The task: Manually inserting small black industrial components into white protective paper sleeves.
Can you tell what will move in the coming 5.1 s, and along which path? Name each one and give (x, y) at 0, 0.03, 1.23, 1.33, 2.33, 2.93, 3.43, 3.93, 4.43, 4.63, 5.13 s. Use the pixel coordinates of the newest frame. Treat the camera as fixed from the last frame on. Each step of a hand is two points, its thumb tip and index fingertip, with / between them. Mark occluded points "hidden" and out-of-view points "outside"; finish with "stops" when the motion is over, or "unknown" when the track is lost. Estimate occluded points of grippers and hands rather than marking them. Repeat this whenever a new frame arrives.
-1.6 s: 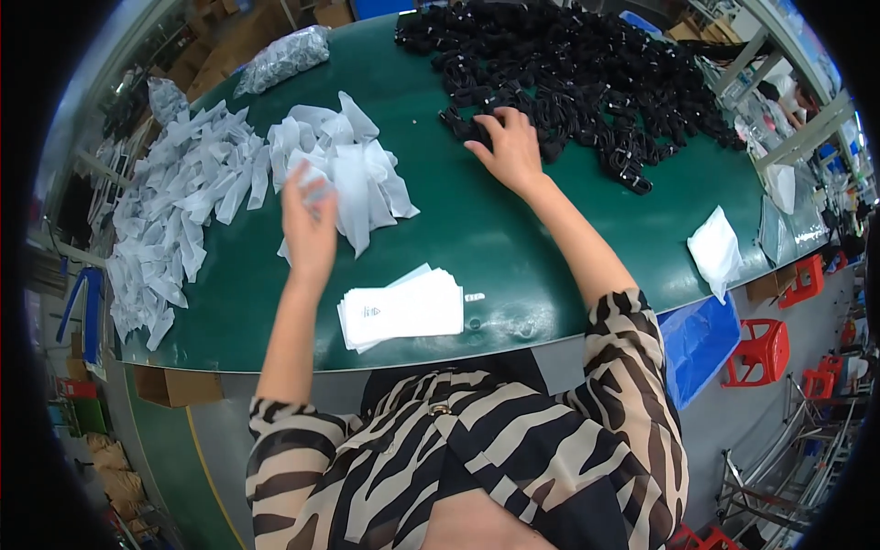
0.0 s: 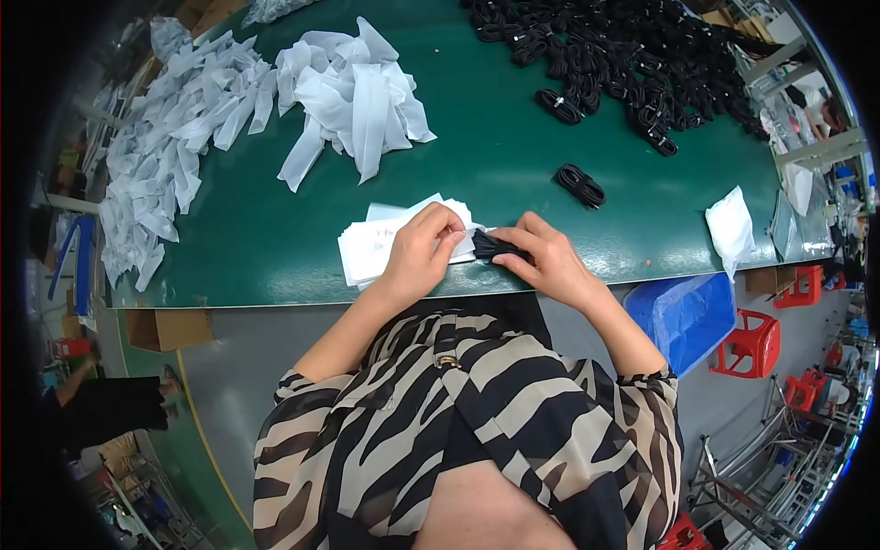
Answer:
coiled black cable: (498, 246) (498, 248) (485, 261) (491, 246) hidden hidden hidden hidden hidden hidden hidden
white paper sleeve: (393, 228) (394, 226) (442, 257) (440, 248) (312, 165) (312, 165) (312, 165) hidden hidden hidden hidden
coiled black cable: (579, 184) (579, 184) (579, 184) (579, 184) (578, 190) (494, 247) (491, 248) hidden hidden hidden hidden
white paper sleeve: hidden hidden hidden hidden (416, 239) (393, 246) (396, 233) (345, 101) hidden hidden hidden
coiled black cable: (558, 104) (558, 104) (558, 104) (558, 104) (558, 104) (558, 104) (558, 104) (561, 103) (512, 188) (509, 235) (505, 242)
white paper sleeve: hidden hidden hidden hidden hidden hidden hidden (413, 241) (395, 248) stops
left hand: (461, 236)/(456, 233) (463, 238)/(459, 235) (453, 248)/(452, 245) (455, 246)/(451, 243) (384, 157)/(375, 141) (448, 235)/(445, 233) (458, 245)/(457, 241) (330, 98)/(335, 88) (461, 243)/(455, 237) (452, 235)/(449, 233) (456, 236)/(453, 233)
right hand: (500, 258)/(500, 232) (500, 259)/(499, 233) (486, 266)/(491, 242) (483, 262)/(501, 236) (576, 201)/(584, 183) (504, 255)/(504, 237) (485, 258)/(486, 230) (563, 111)/(578, 101) (520, 199)/(532, 183) (512, 245)/(526, 227) (511, 253)/(521, 236)

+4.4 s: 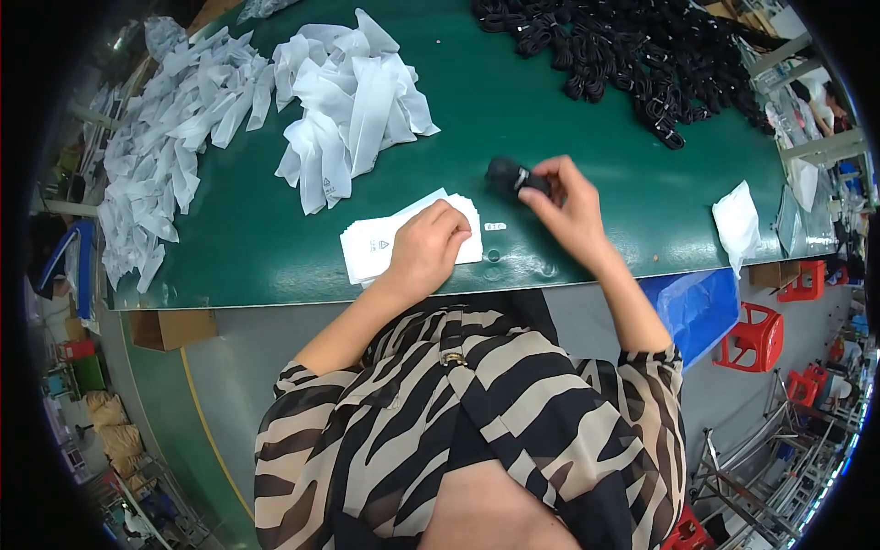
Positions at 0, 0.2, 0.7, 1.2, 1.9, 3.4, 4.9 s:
coiled black cable: (518, 180) (516, 230) (513, 236) (505, 254) (424, 153) hidden hidden
white paper sleeve: (399, 243) (398, 240) (399, 239) (401, 231) (422, 183) (332, 172) (332, 172)
white paper sleeve: hidden hidden hidden hidden (427, 239) (410, 229) hidden
left hand: (466, 236)/(461, 231) (457, 228)/(454, 227) (461, 230)/(458, 227) (467, 233)/(463, 232) (387, 151)/(393, 153) (470, 243)/(468, 241) (464, 242)/(461, 236)
right hand: (526, 192)/(539, 175) (519, 239)/(533, 220) (518, 247)/(528, 230) (507, 262)/(514, 247) (538, 136)/(541, 116) (500, 260)/(502, 243) (529, 233)/(538, 205)

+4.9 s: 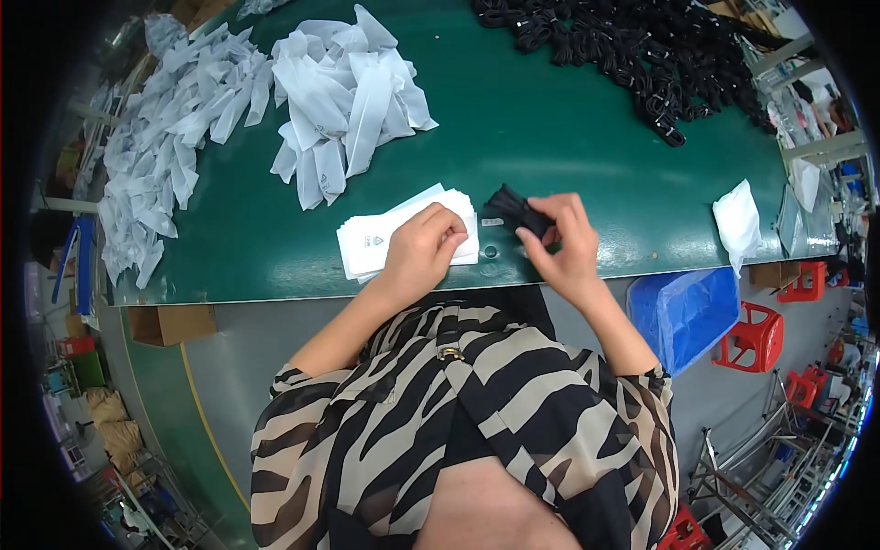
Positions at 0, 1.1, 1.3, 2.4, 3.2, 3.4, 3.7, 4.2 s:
coiled black cable: (520, 213) (493, 252) (498, 249) hidden hidden hidden hidden hidden
white paper sleeve: (392, 238) (396, 230) (399, 221) hidden hidden hidden hidden hidden
white paper sleeve: hidden hidden hidden (388, 235) (446, 237) (428, 167) (342, 80) hidden
coiled black cable: (667, 129) (667, 129) (667, 129) (667, 129) (667, 129) (667, 129) (657, 129) (527, 211)
white paper sleeve: hidden hidden hidden hidden hidden (426, 235) (426, 235) (400, 238)
left hand: (461, 238)/(458, 232) (463, 231)/(460, 227) (463, 237)/(460, 234) (442, 229)/(439, 225) (449, 226)/(445, 221) (383, 148)/(398, 143) (321, 84)/(314, 62) (472, 247)/(467, 231)
right hand: (527, 230)/(536, 202) (498, 260)/(500, 236) (498, 260)/(501, 234) (490, 250)/(496, 226) (474, 259)/(487, 226) (560, 173)/(571, 158) (660, 142)/(673, 131) (546, 205)/(536, 205)

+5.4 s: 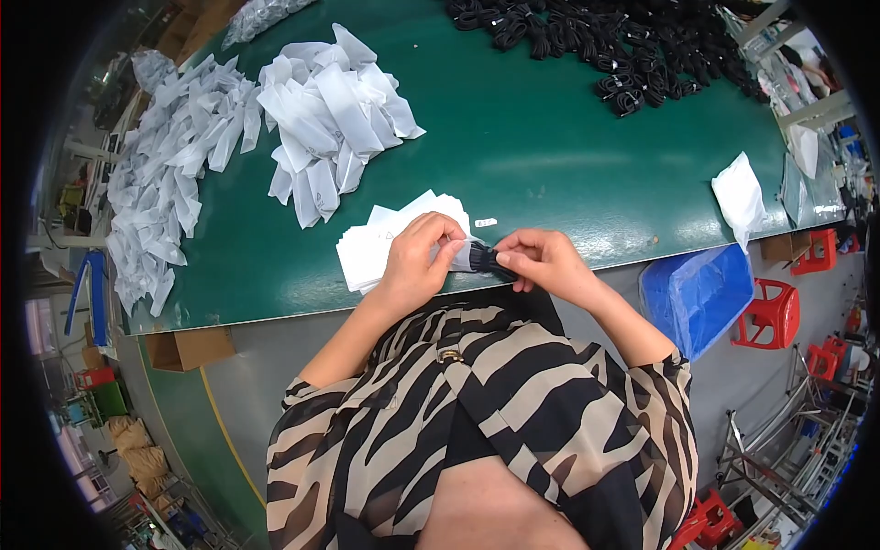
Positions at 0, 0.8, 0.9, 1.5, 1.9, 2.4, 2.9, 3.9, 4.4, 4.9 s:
white paper sleeve: (433, 245) (443, 211) (425, 186) (412, 62) stops
coiled black cable: hidden hidden hidden (607, 128) (499, 236) (488, 241) (478, 223) hidden hidden hidden
white paper sleeve: hidden (428, 249) (428, 249) (390, 247) (391, 246) (388, 221) (387, 218) (320, 119) stops
coiled black cable: hidden hidden hidden (593, 86) (593, 86) (593, 86) (593, 86) (581, 110) (507, 210) (492, 244)
white paper sleeve: hidden hidden hidden hidden hidden hidden hidden (409, 242) (391, 247) (391, 245)
left hand: (457, 243)/(453, 240) (431, 181)/(430, 183) (398, 159)/(403, 159) (462, 242)/(455, 232) (446, 231)/(442, 230) (458, 238)/(454, 234) (451, 227)/(447, 225) (295, 118)/(290, 105) (458, 239)/(453, 235) (453, 234)/(448, 232)
right hand: (499, 257)/(499, 263) (472, 237)/(471, 208) (481, 220)/(479, 189) (604, 135)/(616, 125) (516, 251)/(517, 222) (499, 245)/(493, 227) (482, 231)/(481, 212) (589, 120)/(589, 100) (511, 224)/(512, 192) (503, 258)/(484, 235)

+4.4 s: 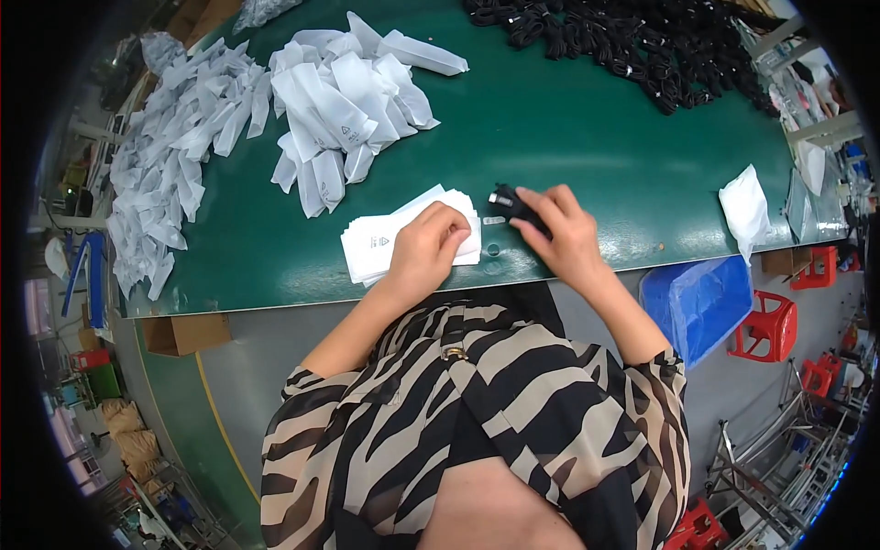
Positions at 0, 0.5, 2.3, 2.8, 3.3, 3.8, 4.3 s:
coiled black cable: (518, 209) (501, 242) hidden hidden hidden hidden hidden
pile of filled white sleeves: (348, 107) (348, 107) (338, 82) (322, 62) (311, 58) stops
bunch of coiled black cables: hidden hidden (489, 12) (545, 59) (611, 139) stops
coiled black cable: hidden hidden hidden hidden (552, 104) (511, 104) (532, 136)
left hand: (465, 235)/(460, 231) (460, 229)/(456, 228) (400, 142)/(404, 109) (378, 87)/(378, 62) (366, 73)/(359, 42) (384, 186)/(378, 158) (429, 250)/(404, 190)
right hand: (520, 223)/(523, 191) (509, 257)/(493, 233) (446, 3)/outside (500, 41)/(496, 16) (548, 129)/(543, 101) (520, 125)/(517, 108) (536, 150)/(541, 124)

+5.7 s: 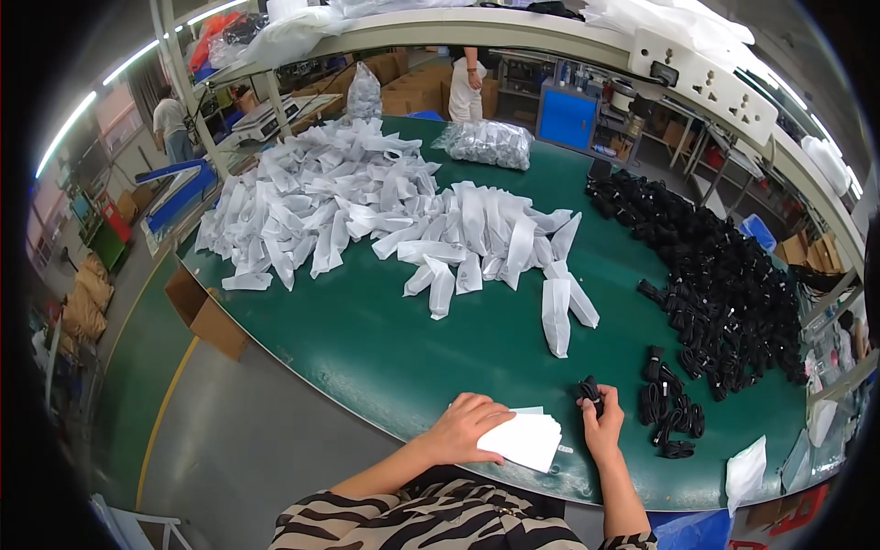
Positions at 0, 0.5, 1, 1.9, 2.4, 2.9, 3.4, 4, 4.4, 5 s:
left hand: (503, 462)/(512, 414) (500, 438)/(504, 385) (536, 168)/(507, 133) (538, 169)/(509, 133) (520, 185)/(495, 152) (492, 153)/(471, 122) (484, 160)/(463, 132) (517, 276)/(516, 243) (449, 375)/(463, 347) (444, 369)/(458, 343)
right hand: (587, 401)/(593, 391) (588, 399)/(592, 391) (591, 397)/(593, 391) (588, 398)/(592, 391) (588, 399)/(592, 391) (594, 399)/(596, 393) (598, 398)/(598, 391) (587, 399)/(594, 389) (572, 394)/(583, 384) (570, 397)/(582, 387)

